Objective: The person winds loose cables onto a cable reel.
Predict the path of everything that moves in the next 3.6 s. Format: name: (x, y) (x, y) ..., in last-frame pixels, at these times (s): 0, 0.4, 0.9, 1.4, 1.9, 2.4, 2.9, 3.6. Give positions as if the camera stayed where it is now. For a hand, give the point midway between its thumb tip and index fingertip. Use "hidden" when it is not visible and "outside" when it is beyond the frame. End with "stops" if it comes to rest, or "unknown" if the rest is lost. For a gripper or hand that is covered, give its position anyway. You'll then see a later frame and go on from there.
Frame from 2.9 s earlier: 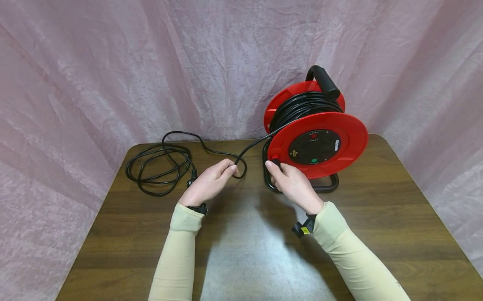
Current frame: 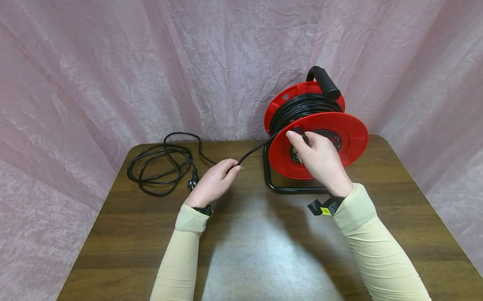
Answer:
right hand: (292, 143) (302, 137) (310, 134) (315, 132) (319, 132) (325, 133) (329, 136) unknown

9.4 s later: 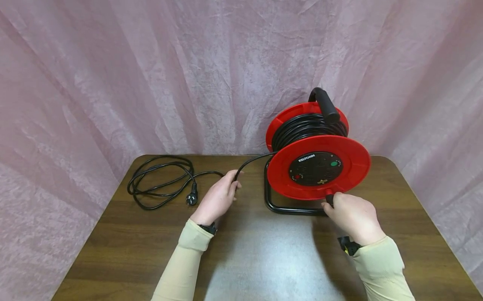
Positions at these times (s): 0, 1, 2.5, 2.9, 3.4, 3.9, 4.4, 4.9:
black power cable with plug: (182, 178) (182, 179) (176, 197) stops
left hand: (238, 178) (247, 185) (241, 186) (238, 183) (238, 182) (242, 182) (237, 188) (237, 188)
right hand: (328, 209) (314, 211) (296, 208) (292, 207) (290, 206) (283, 206) (276, 202) (275, 201)

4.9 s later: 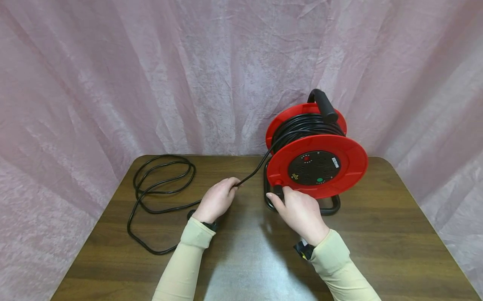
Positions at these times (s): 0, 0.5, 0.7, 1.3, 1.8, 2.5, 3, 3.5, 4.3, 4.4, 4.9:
right hand: (275, 199) (272, 195) (272, 193) (269, 184) (269, 179) (276, 168) (287, 160) (293, 160) (315, 152) (317, 151) (326, 153)

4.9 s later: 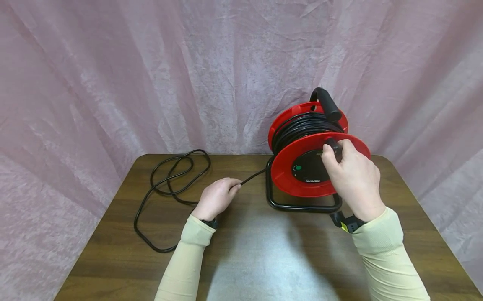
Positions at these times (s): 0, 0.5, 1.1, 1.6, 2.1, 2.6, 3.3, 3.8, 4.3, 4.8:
right hand: (329, 151) (342, 150) (350, 154) (357, 159) (361, 162) (363, 166) (365, 170) (365, 176) (361, 184) (359, 188)

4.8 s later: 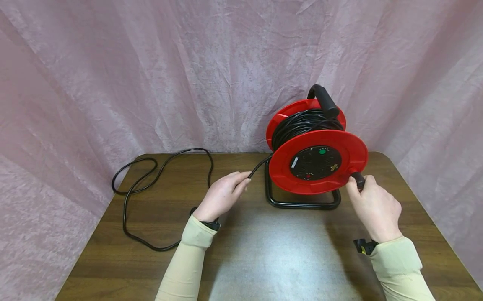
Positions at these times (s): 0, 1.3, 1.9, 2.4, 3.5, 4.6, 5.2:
right hand: (356, 186) (339, 196) (334, 198) (326, 199) (312, 200) (303, 200) (299, 201)

